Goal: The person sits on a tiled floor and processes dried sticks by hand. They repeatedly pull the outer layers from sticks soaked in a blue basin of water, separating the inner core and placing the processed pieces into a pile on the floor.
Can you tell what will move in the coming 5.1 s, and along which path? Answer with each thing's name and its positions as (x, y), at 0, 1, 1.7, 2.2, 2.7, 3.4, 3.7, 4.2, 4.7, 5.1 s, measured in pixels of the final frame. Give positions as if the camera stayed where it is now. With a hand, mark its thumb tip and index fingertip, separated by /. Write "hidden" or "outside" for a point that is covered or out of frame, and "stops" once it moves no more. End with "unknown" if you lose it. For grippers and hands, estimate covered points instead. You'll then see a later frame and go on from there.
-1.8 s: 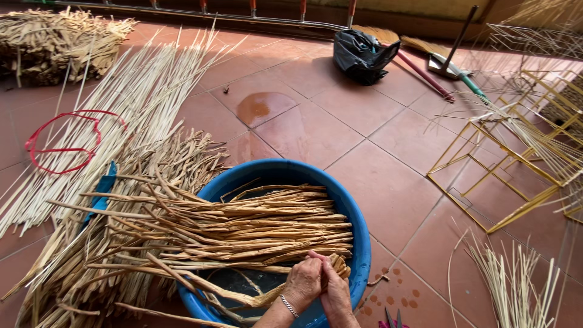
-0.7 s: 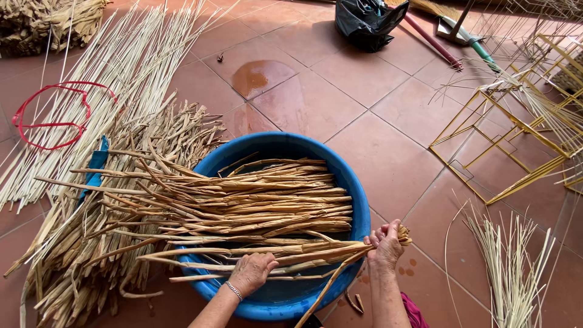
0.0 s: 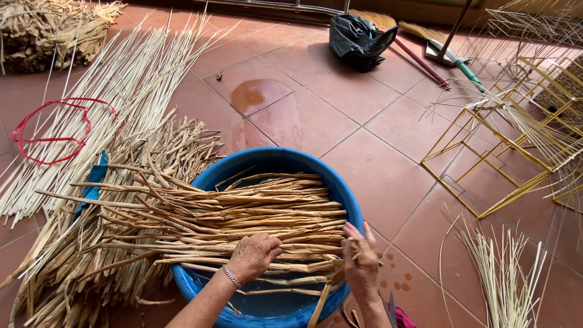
bundle of soaked tan stalks: (278, 264) (263, 287) (266, 283) (270, 283) (268, 287) (276, 275) (283, 282) (281, 279) (281, 249) (257, 285)
left hand: (282, 252)/(278, 247) (278, 247)/(274, 239) (282, 252)/(280, 244) (291, 261)/(292, 246) (296, 252)/(291, 250) (275, 245)/(276, 248) (290, 281)/(285, 279) (310, 292)/(311, 276) (247, 252)/(250, 246) (246, 290)/(244, 281)
right hand: (344, 242)/(345, 229) (298, 263)/(297, 260) (296, 260)/(293, 253) (300, 260)/(298, 255) (295, 256)/(292, 252) (355, 242)/(343, 229) (351, 242)/(339, 234) (374, 231)/(361, 237) (402, 235)/(390, 238) (299, 274)/(303, 270)

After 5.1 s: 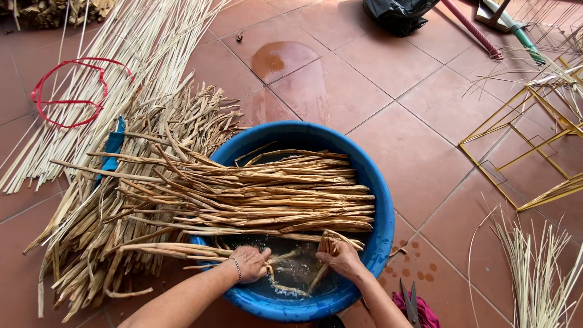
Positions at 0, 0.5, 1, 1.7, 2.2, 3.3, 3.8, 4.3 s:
bundle of soaked tan stalks: (273, 261) (275, 249) (289, 233) (319, 183) (312, 197) (425, 182) stops
single long tan stalk: hidden hidden hidden hidden hidden hidden (282, 255) (298, 257)
left hand: (263, 268)/(261, 258) (244, 247)/(247, 246) (279, 265)/(279, 225) (292, 177)/(291, 176) (298, 194)/(304, 191) (329, 228)/(334, 211) (315, 250)/(313, 248) (300, 265)/(301, 247)
right hand: (318, 257)/(321, 253) (343, 230)/(351, 235) (364, 197)/(367, 201) (490, 196)/(457, 193) (429, 227)/(408, 224) (453, 229)/(476, 231) (335, 257)/(331, 245) (323, 256)/(325, 258)

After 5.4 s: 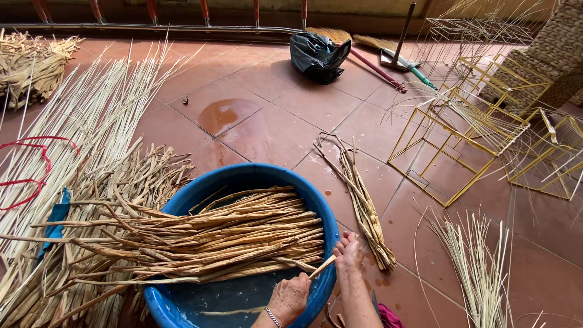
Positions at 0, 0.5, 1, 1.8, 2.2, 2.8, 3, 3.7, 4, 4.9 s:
single long tan stalk: (305, 281) (305, 273) (293, 277) (317, 269) (315, 270) (315, 272) (314, 270) (315, 269) (314, 273) (322, 282)
left hand: (310, 282)/(304, 285) (269, 295)/(265, 298) (268, 296)/(268, 277) (297, 297)/(302, 279) (296, 296)/(301, 279) (302, 296)/(301, 280) (299, 295)/(300, 282) (295, 296)/(299, 282) (297, 299)/(299, 285) (313, 240)/(317, 244)
right hand: (354, 230)/(345, 233) (401, 233)/(394, 231) (378, 242)/(382, 236) (370, 247)/(369, 234) (362, 248)/(365, 238) (374, 234)/(371, 223) (364, 243)/(364, 232) (371, 247)/(370, 237) (374, 231)/(373, 226) (315, 290)/(312, 282)

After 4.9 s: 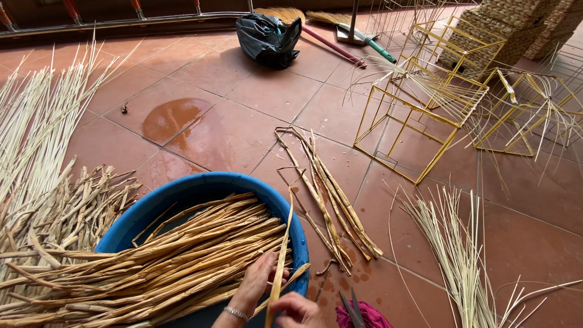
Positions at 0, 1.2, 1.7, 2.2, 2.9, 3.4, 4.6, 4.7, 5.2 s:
single long tan stalk: (290, 281) (290, 281) (290, 281) (290, 281) (290, 281) (290, 281) (290, 281) (290, 281) (254, 299)
single thin tapered stalk: (280, 264) (230, 280) (247, 274) (260, 273) (253, 263) (218, 220) (325, 168) (343, 192) hidden
dark metal scissors: (354, 313) (369, 320) outside outside (353, 318) outside outside stops
left hand: (273, 257)/(280, 259) (220, 294)/(220, 294) (248, 279)/(248, 277) (266, 278)/(266, 276) (255, 270)/(257, 268) (218, 228)/(228, 221) (297, 268)/(302, 263) (284, 286)/(287, 284) (254, 316)/(257, 315)
right hand: (279, 316)/(275, 308) outside outside outside (348, 322)/(345, 318) outside (358, 232)/(360, 225) (358, 234)/(365, 224) (325, 269)/(326, 260)

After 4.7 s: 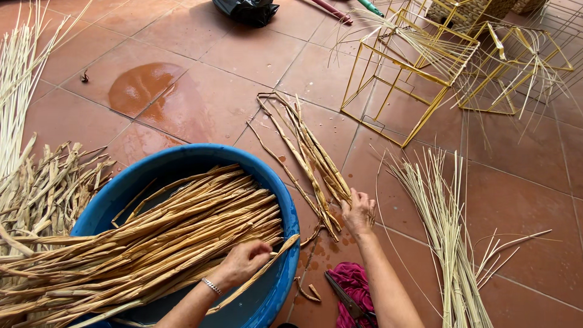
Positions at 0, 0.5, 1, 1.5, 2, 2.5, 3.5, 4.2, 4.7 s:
single long tan stalk: (253, 278) (240, 271) (201, 294) hidden hidden hidden hidden hidden hidden
small bunch of soaked tan stalks: hidden hidden hidden hidden (201, 316) outside (199, 314) (196, 312) (194, 327)
left hand: (268, 257)/(271, 255) (241, 288)/(243, 286) (209, 297)/(215, 288) (204, 270)/(204, 263) (226, 280)/(225, 280) (231, 282)/(229, 275) (233, 290)/(230, 290) (211, 286)/(213, 271) (227, 298)/(229, 286)
right hand: (340, 201)/(346, 190) (309, 236)/(309, 227) (279, 284)/(276, 281) (240, 274)/(242, 255) (244, 251)/(248, 254) (233, 263)/(223, 265) (294, 211)/(287, 222) (268, 250)/(265, 245) (258, 254)/(254, 253)

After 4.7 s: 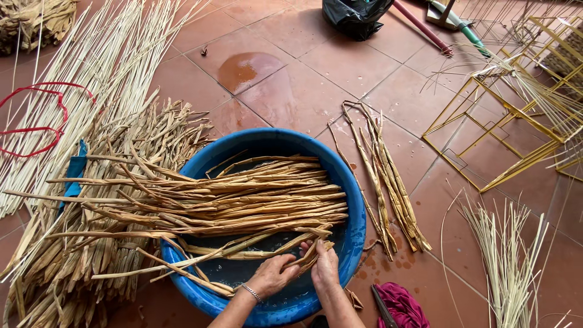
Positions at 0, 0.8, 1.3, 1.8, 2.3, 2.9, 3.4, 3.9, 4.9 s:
small bunch of soaked tan stalks: (255, 282) (255, 282) (263, 277) (264, 289) (264, 283) (276, 275) (279, 275) (261, 288) (254, 276)
left hand: (294, 267)/(295, 258) (302, 264)/(294, 267) (251, 280)/(245, 283) (302, 259)/(300, 257) (298, 247)/(297, 249) (312, 253)/(304, 257) (268, 274)/(262, 271) (273, 244)/(276, 231) (274, 250)/(276, 243)
right hand: (320, 242)/(315, 240) (336, 229)/(329, 230) (354, 233)/(343, 238) (315, 245)/(316, 241) (313, 237)/(306, 231) (335, 221)/(328, 223) (371, 214)/(366, 227) (301, 247)/(301, 242) (313, 237)/(310, 237)

